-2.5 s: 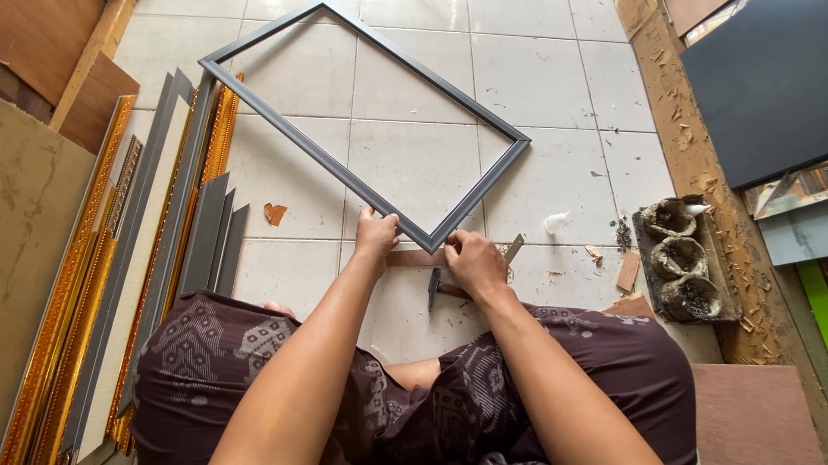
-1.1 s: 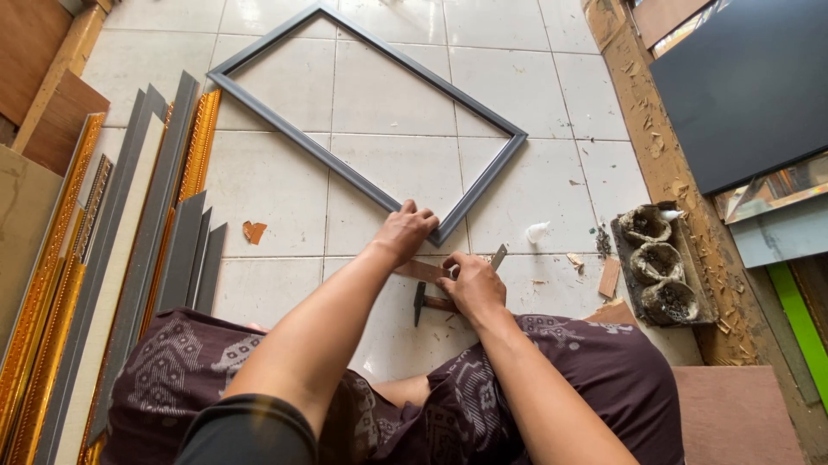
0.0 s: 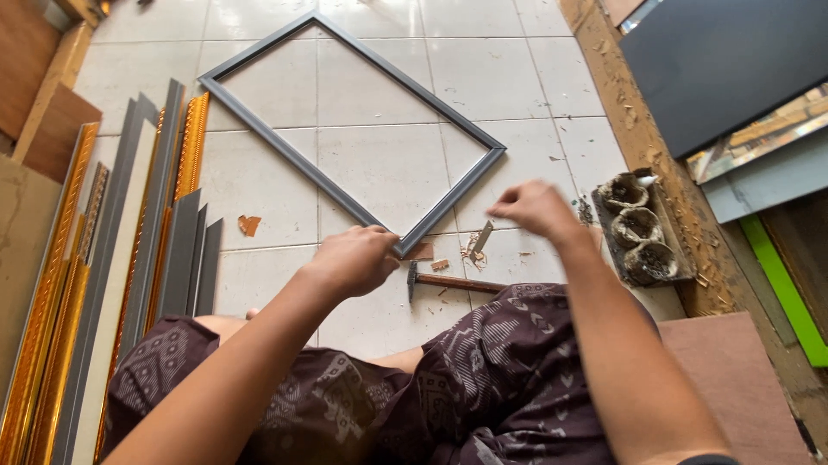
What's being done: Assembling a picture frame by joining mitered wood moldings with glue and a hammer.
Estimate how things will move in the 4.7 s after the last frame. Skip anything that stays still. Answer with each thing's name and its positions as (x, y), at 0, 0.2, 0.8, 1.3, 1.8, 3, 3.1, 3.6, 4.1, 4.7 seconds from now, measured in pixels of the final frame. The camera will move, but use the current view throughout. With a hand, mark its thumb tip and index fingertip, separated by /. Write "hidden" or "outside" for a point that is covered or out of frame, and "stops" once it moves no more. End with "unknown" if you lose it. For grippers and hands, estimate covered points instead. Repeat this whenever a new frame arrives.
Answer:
hammer with wooden handle: (446, 282) (446, 282) (446, 282) (446, 282) (446, 282) (439, 277) (439, 282) (448, 242) (438, 251) (439, 248)
left hand: (392, 265)/(392, 252) (398, 258)/(396, 221) (398, 286)/(404, 256) (398, 284)/(397, 251) (397, 289)/(395, 253) (397, 291)/(400, 255) (398, 291)/(400, 256) (397, 288)/(402, 257) (399, 289)/(401, 257) (400, 300)/(400, 256)
right hand: (492, 216)/(499, 214) (587, 190)/(589, 188) (588, 226)/(589, 220) (591, 211)/(593, 212) (409, 239)/(407, 234) (431, 290)/(433, 271) (434, 291)/(435, 279) (424, 235)/(424, 234) (421, 247)/(417, 242) (424, 243)/(422, 239)

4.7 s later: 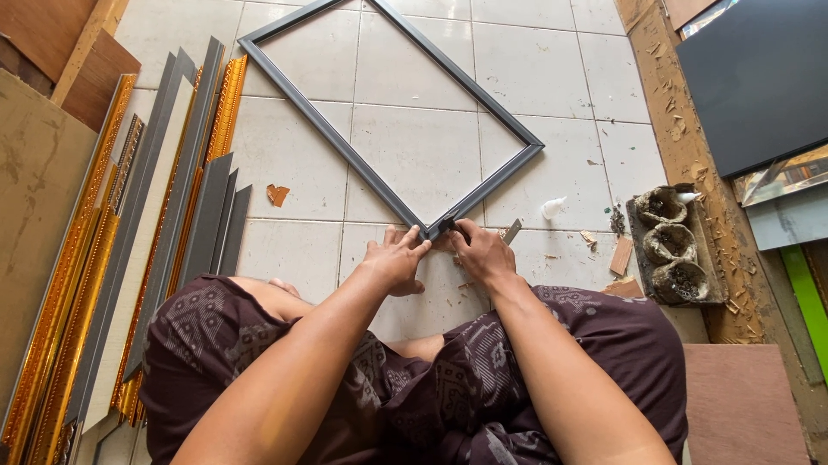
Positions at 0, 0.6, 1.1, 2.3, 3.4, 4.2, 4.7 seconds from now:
hammer with wooden handle: (466, 242) (464, 241) (464, 242) (469, 236) (462, 242) (478, 246) (488, 272)
left hand: (423, 289)/(426, 245) (422, 299)/(425, 245) (420, 303)/(425, 244) (424, 288)/(428, 244) (424, 288)/(428, 247) (430, 281)/(433, 242) (435, 253)/(430, 251)
right hand: (455, 235)/(451, 230) (452, 236)/(448, 231) (451, 237)/(448, 231) (447, 221)/(457, 227) (437, 231)/(449, 237) (460, 245)/(458, 238) (589, 209)/(593, 214)

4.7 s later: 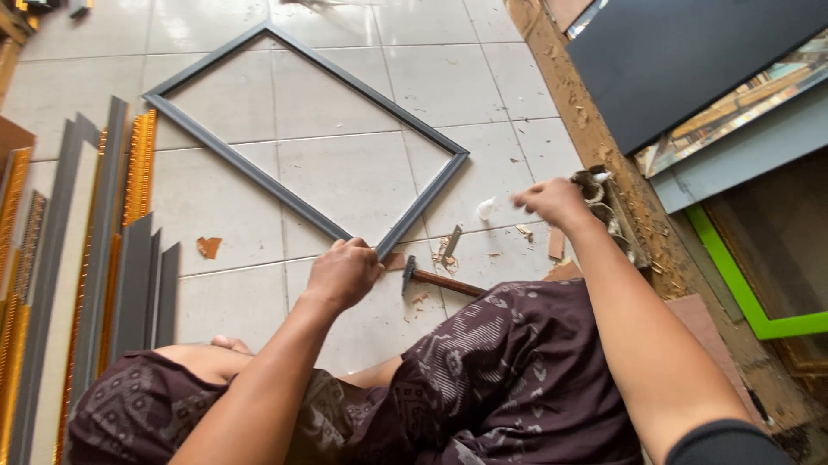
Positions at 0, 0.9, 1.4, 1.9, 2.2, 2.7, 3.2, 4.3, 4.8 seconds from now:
hammer with wooden handle: (440, 280) (440, 280) (440, 280) (440, 280) (440, 280) (440, 280) (440, 280) (413, 250) (406, 256)
left hand: (379, 270)/(375, 269) (375, 261)/(370, 264) (372, 262)/(367, 264) (354, 279)/(361, 247) (349, 281)/(367, 251) (349, 281)/(364, 253) (350, 281)/(363, 252) (345, 282)/(358, 247) (345, 275)/(358, 246)
right hand: (513, 202)/(519, 205) (550, 221)/(554, 213) (558, 213)/(559, 211) (425, 191)/(424, 181) (381, 243)/(375, 237) (377, 256)/(373, 251) (377, 256)/(373, 250) (386, 239)/(385, 238) (376, 250)/(384, 252)

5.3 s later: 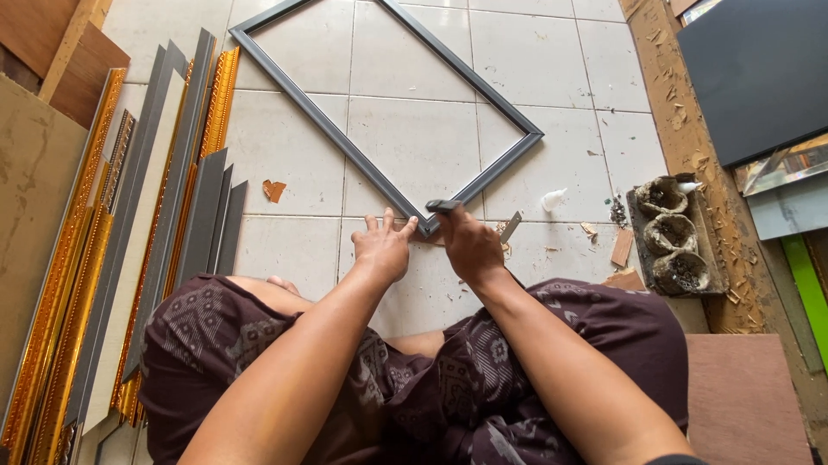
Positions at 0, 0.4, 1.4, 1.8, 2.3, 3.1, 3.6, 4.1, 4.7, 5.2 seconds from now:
dark gray picture frame: (388, 94) (388, 97) (388, 96) (387, 91) (389, 93) (385, 94) (394, 101) (422, 87) (415, 91) (421, 89)
hammer with wooden handle: (463, 231) (466, 231) (461, 236) (462, 231) (461, 244) (459, 278) stops
left hand: (395, 250)/(411, 222) (395, 248)/(410, 223) (395, 248)/(410, 222) (395, 245)/(410, 220) (398, 245)/(411, 222) (412, 252)/(424, 217) (400, 243)/(407, 229) (322, 190)/(341, 179) (401, 200)/(375, 195) (392, 217)/(366, 201)
right hand: (436, 217)/(448, 223) (440, 215)/(450, 224) (435, 219)/(443, 226) (434, 215)/(448, 221) (434, 234)/(443, 234) (441, 278)/(444, 266) (493, 202)/(487, 208) (525, 185)/(514, 195) (433, 203)/(430, 214) (447, 244)/(442, 226)

